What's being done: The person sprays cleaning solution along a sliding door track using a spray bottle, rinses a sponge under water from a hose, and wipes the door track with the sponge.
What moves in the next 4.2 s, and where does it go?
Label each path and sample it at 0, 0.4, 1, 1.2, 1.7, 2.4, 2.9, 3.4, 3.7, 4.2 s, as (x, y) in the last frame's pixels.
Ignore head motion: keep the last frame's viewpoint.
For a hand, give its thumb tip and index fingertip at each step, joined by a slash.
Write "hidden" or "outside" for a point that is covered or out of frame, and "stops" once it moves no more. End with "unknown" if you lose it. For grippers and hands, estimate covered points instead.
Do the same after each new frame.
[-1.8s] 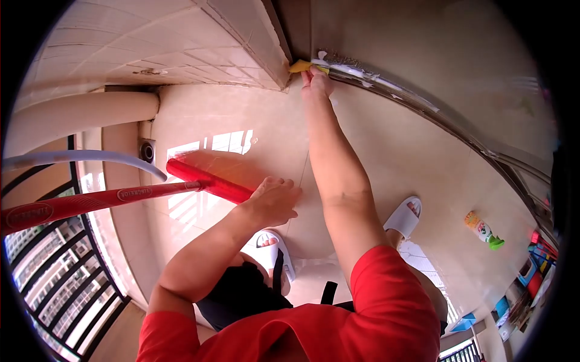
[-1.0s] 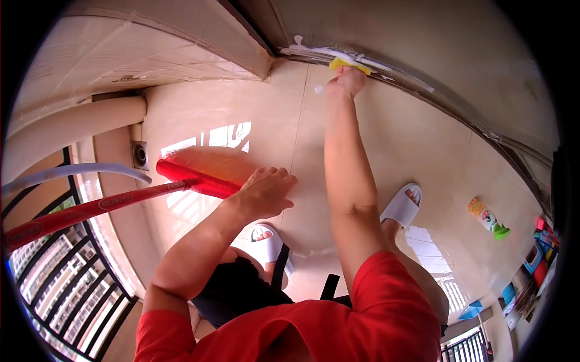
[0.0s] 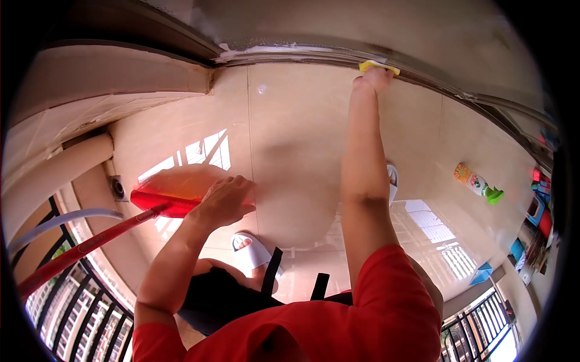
yellow and green sponge: (378, 66) (402, 74) (456, 96) (444, 92) (464, 98) (497, 104) (481, 101) (428, 85) (412, 78) (336, 62)
left hand: (252, 206)/(253, 185) (260, 199)/(262, 178) (266, 182)/(266, 162) (278, 176)/(277, 156) (284, 175)/(284, 157) (288, 175)/(287, 156) (285, 174)/(286, 155) (282, 175)/(282, 155) (270, 189)/(271, 168) (275, 223)/(278, 203)
right hand: (376, 67)/(380, 60) (404, 75)/(409, 68) (451, 97)/(455, 93) (444, 92)/(449, 89) (466, 97)/(468, 97) (494, 104)/(499, 105) (480, 100)/(486, 105) (427, 86)/(431, 80) (409, 77)/(412, 74) (331, 60)/(337, 57)

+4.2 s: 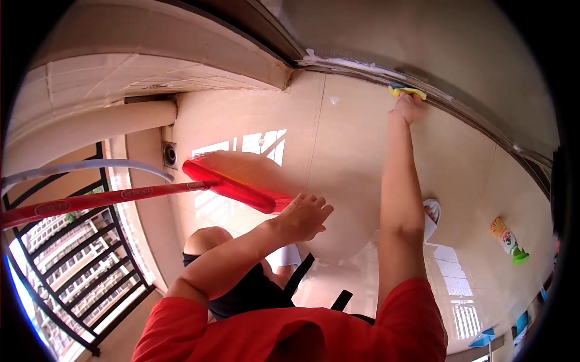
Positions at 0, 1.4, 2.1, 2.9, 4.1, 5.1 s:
yellow and green sponge: (407, 91) (224, 47) (79, 47) (186, 40) (45, 90) (224, 120)
left hand: (319, 228)/(327, 210) (299, 229)/(301, 224) (291, 231)/(304, 225) (298, 234)/(306, 216) (295, 210)/(302, 193) (43, 236)/(26, 236)
right hand: (403, 87)/(409, 86) (225, 77)/(224, 46) (110, 90)/(83, 50) (191, 68)/(194, 44) (76, 99)/(56, 103) (223, 117)/(218, 98)

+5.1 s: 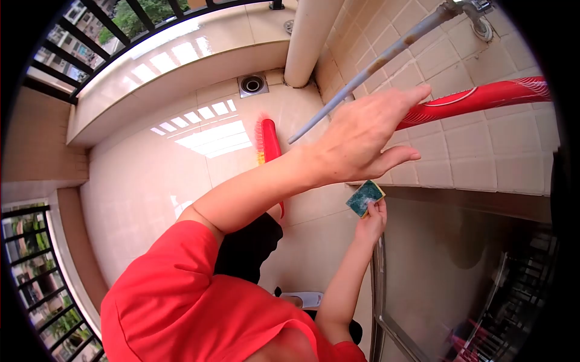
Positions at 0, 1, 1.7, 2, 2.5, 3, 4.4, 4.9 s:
yellow and green sponge: (365, 197) (370, 216) (343, 227) (334, 213) (309, 189) (307, 176) (314, 163) (301, 177)
red broom: (419, 113) (201, 41) (250, 57) stops
grey-blue hose: (364, 75) (364, 75) (364, 75) (335, 94) (346, 107) (372, 71) (354, 72) (349, 92)
left hand: (413, 154)/(425, 92) outside (303, 18)/outside (318, 145)/(310, 128) (342, 158)/(335, 157) (337, 167)/(326, 147) (409, 40)/outside (342, 141)/(336, 139)
right hand: (370, 201)/(376, 191) (375, 218)/(379, 208) (348, 232)/(352, 222) (340, 219)/(342, 210) (314, 185)/(317, 182) (314, 159)/(316, 162) (323, 156)/(324, 158) (310, 176)/(319, 169)

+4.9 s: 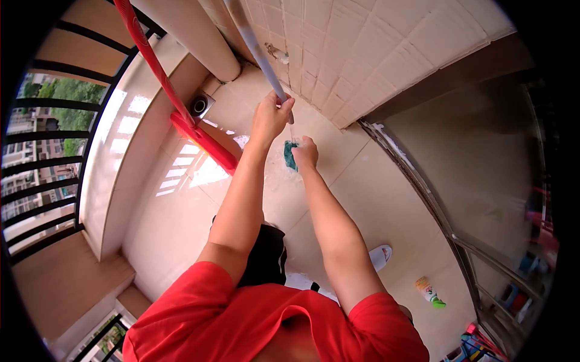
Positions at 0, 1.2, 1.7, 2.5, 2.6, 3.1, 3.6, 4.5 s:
yellow and green sponge: (291, 155) (284, 156) (286, 156) (295, 156) (297, 155) (297, 157) (286, 153) (305, 154)
grey-blue hose: (256, 52) (273, 79) (280, 81) (283, 85) (285, 86) (288, 91) stops
left hand: (292, 100)/(287, 101) (291, 99)/(284, 98) (296, 98)/(288, 96) (298, 99)/(290, 100) (303, 101)/(293, 101) (305, 104)/(294, 104) (301, 103)/(292, 102) (306, 102)/(297, 99)
right hand: (298, 148)/(303, 135) (286, 148)/(288, 146) (287, 149)/(289, 146) (295, 157)/(299, 151) (302, 160)/(308, 151) (295, 161)/(298, 156) (288, 148)/(283, 148) (304, 144)/(295, 152)

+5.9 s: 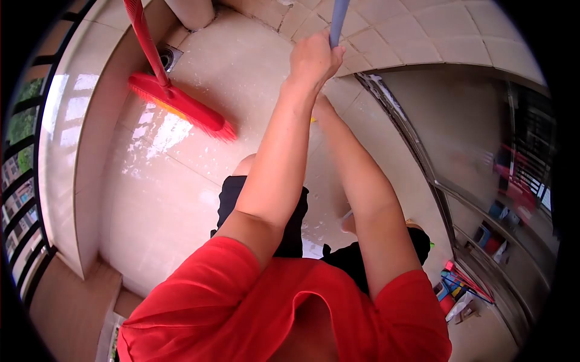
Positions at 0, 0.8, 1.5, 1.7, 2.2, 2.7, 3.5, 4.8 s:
yellow and green sponge: (314, 119) (308, 106) (312, 123) (317, 125) (318, 126) (321, 130) (319, 107) (301, 104)
grey-blue hose: (339, 16) (318, 32) (321, 33) (314, 30) (307, 31) (314, 35) (333, 42) (325, 52)
left hand: (342, 50)/(332, 47) (312, 41)/(305, 37) (324, 40)/(316, 34) (318, 38)/(311, 33) (308, 43)/(302, 40) (321, 41)/(313, 39) (341, 45)/(334, 43) (331, 37)/(322, 37)
right hand: (300, 106)/(298, 103) (317, 107)/(313, 102) (320, 126)/(318, 123) (326, 130)/(323, 127) (323, 128)/(321, 124) (329, 133)/(325, 127) (318, 107)/(319, 103) (302, 96)/(298, 94)

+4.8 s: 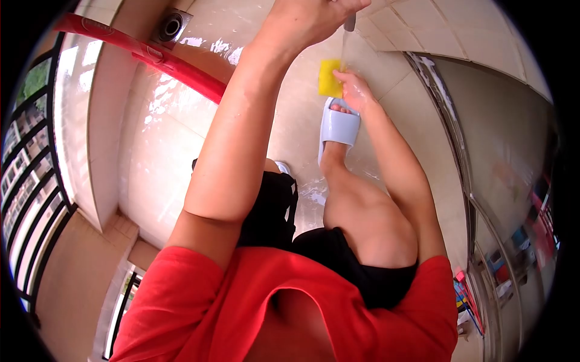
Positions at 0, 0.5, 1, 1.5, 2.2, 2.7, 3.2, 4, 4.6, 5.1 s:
yellow and green sponge: (331, 78) (332, 80) (313, 77) (316, 83) (319, 97) (321, 107) hidden (517, 108) hidden hidden
grey-blue hose: (350, 20) outside outside outside hidden hidden hidden hidden hidden hidden
left hand: outside (342, 1)/(332, 1) (347, 4)/outside (357, 13)/(337, 8) (338, 4)/(329, 3) (359, 41)/(343, 36) (324, 35)/(312, 28) (316, 64)/(283, 33) (347, 128)/(320, 86) (404, 193)/(403, 146)
right hand: (332, 68)/(329, 65) (327, 73)/(324, 73) (315, 60)/(307, 61) (306, 76)/(308, 72) (387, 80)/(390, 104) (316, 82)/(313, 87) unknown

